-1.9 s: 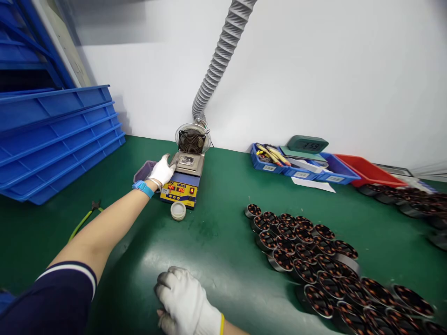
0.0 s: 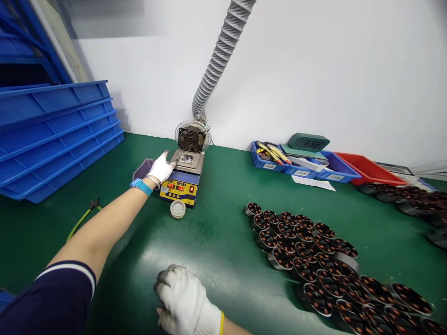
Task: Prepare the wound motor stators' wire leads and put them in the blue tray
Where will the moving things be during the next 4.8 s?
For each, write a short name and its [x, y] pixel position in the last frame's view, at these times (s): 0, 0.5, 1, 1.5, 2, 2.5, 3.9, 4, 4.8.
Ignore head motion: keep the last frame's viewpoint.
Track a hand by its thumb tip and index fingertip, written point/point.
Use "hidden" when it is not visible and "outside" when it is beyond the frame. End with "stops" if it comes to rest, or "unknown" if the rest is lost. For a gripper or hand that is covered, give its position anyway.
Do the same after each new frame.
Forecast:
right hand: [156, 321]/[156, 295] [156, 321]/[156, 294] [155, 320]/[156, 294] [156, 322]/[156, 291] [159, 316]/[160, 290] [156, 307]/[162, 287] [160, 316]/[158, 284] [160, 316]/[157, 284] [158, 312]/[158, 286]

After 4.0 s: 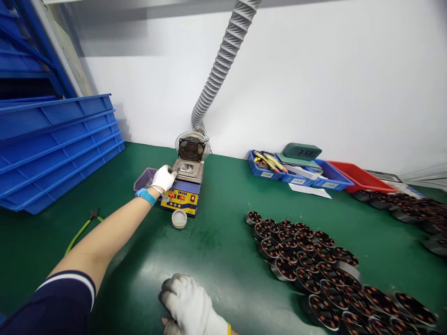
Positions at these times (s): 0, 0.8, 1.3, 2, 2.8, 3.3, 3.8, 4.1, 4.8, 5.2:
right hand: outside/[159, 300] [161, 331]/[160, 302] stops

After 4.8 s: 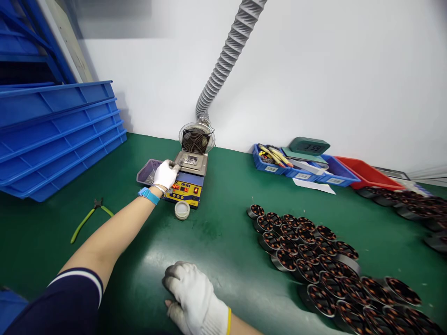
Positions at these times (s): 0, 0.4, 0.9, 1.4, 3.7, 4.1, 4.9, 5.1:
flat metal scraper blade: [179, 162] [179, 162] [179, 167] [199, 206] [202, 154] stops
left hand: [177, 166]/[175, 167] [178, 166]/[176, 168] [180, 170]/[178, 173] [195, 213]/[200, 206] [221, 280]/[221, 277] stops
right hand: [165, 311]/[163, 288] [165, 311]/[164, 288] [173, 293]/[168, 275] [199, 210]/[196, 207] [207, 150]/[208, 153] [209, 154]/[207, 153] [208, 156]/[206, 155] [206, 156]/[205, 156]

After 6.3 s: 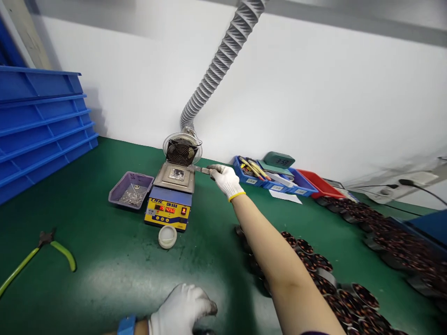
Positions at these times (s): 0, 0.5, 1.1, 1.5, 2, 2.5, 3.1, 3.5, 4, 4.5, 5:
flat metal scraper blade: [200, 169] [201, 182] [197, 179] [189, 175] [188, 171] [187, 173] [186, 174] [189, 171] [194, 169] [188, 172] [189, 179]
right hand: [209, 172]/[205, 168] [213, 183]/[208, 180] [204, 181]/[199, 178] [198, 179]/[194, 175] [196, 173]/[192, 169] [195, 174]/[191, 170] [194, 174]/[189, 170] [201, 173]/[196, 169] [199, 168]/[196, 166] [193, 169]/[192, 170] [194, 177]/[192, 180]

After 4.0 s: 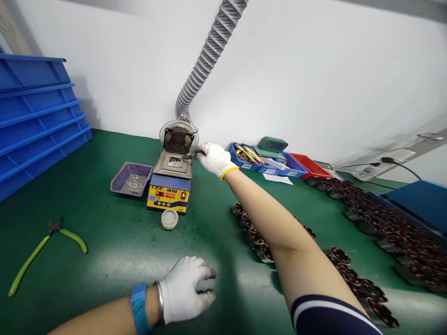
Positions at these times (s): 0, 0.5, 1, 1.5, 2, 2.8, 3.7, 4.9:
flat metal scraper blade: [191, 156] [186, 159] [187, 166] [181, 168] [182, 169] [141, 175] [185, 168] [183, 163]
right hand: [197, 155]/[194, 153] [191, 156]/[189, 157] [192, 164]/[191, 167] [188, 167]/[186, 167] [189, 169]/[186, 167] [149, 174]/[148, 173] [192, 169]/[188, 165] [187, 162]/[188, 165]

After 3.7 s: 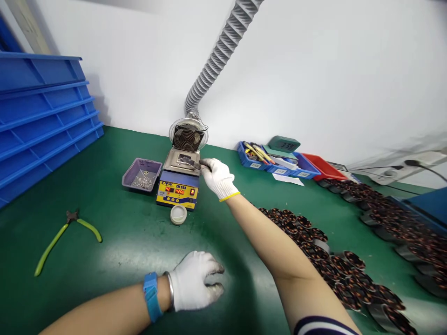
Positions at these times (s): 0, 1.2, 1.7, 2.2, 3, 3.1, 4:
flat metal scraper blade: [195, 165] [193, 160] [193, 164] [193, 159] [193, 151] [190, 150] hidden

